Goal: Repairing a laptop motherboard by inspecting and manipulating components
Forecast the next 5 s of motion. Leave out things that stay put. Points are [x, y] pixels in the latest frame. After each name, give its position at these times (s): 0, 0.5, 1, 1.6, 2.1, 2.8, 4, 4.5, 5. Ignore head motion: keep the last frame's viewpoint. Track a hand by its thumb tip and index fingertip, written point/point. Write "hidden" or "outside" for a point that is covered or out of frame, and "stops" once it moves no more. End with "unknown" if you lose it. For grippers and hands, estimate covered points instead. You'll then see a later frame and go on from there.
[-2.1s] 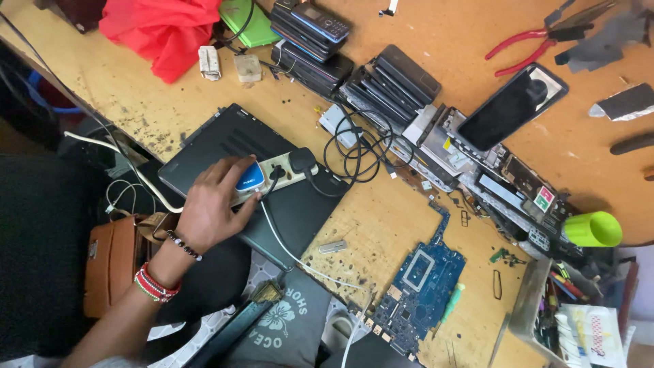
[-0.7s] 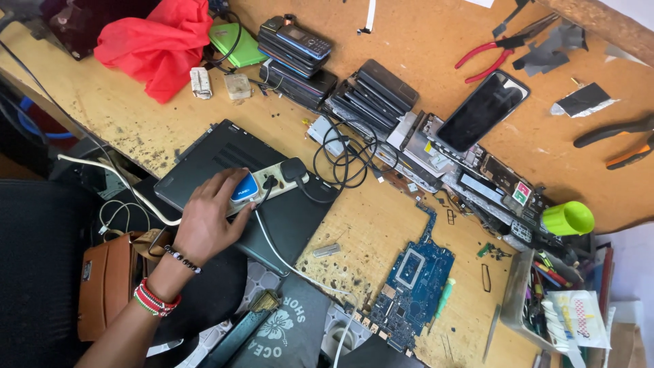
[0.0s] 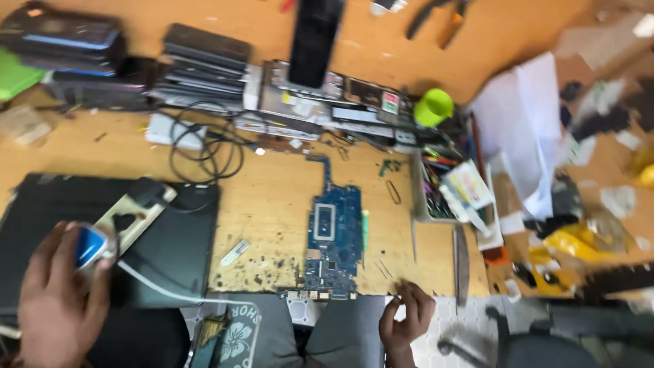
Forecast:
small silver metal plate: [235, 252] [235, 252] [235, 252] hidden hidden [243, 257] [274, 230] stops
left hand: [103, 262]/[75, 226] [161, 304]/[150, 300] [267, 311]/[272, 292] [239, 270]/[248, 251] [255, 262]/[237, 232] [258, 253]/[229, 227] [309, 222]/[298, 180] [248, 273]/[245, 250] [288, 223]/[281, 204]

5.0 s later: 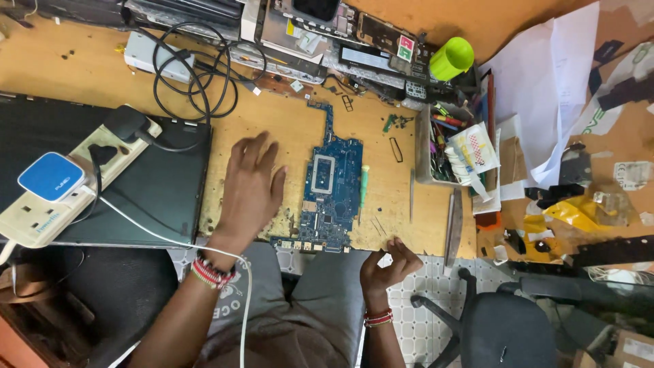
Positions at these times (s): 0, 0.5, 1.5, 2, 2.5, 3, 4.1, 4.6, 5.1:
left hand: [283, 166]/[276, 146] [267, 124]/[249, 76] [265, 120]/[256, 76] [264, 119]/[260, 77] [264, 120]/[259, 77] [260, 115]/[254, 70] [270, 88]/[271, 91] [263, 86]/[271, 83] [259, 94]/[292, 83]

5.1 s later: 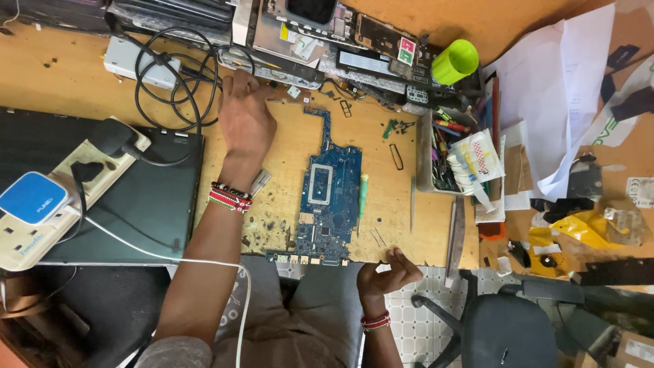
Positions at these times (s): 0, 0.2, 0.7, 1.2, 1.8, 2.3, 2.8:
left hand: [252, 102]/[287, 91] [257, 99]/[275, 95] [262, 99]/[281, 91] [267, 96]/[265, 94] [270, 95]/[268, 93] [265, 92]/[260, 90] [271, 95]/[261, 95]

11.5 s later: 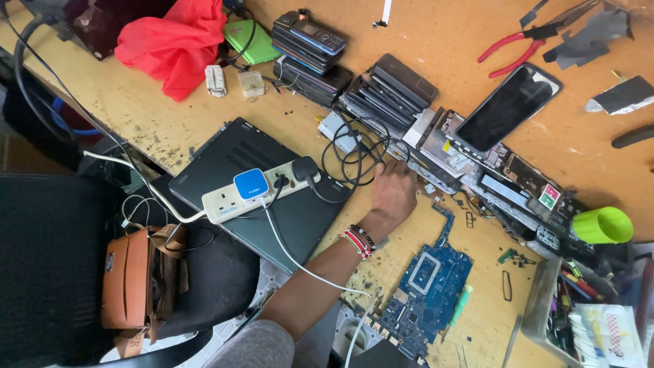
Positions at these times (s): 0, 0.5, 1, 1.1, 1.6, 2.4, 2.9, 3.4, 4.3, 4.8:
left hand: [414, 189]/[411, 184] [417, 188]/[413, 184] [409, 187]/[408, 182] [404, 186]/[405, 182] [408, 173]/[413, 172] [406, 183]/[408, 184] [400, 177]/[404, 181] [400, 179]/[405, 181] stops

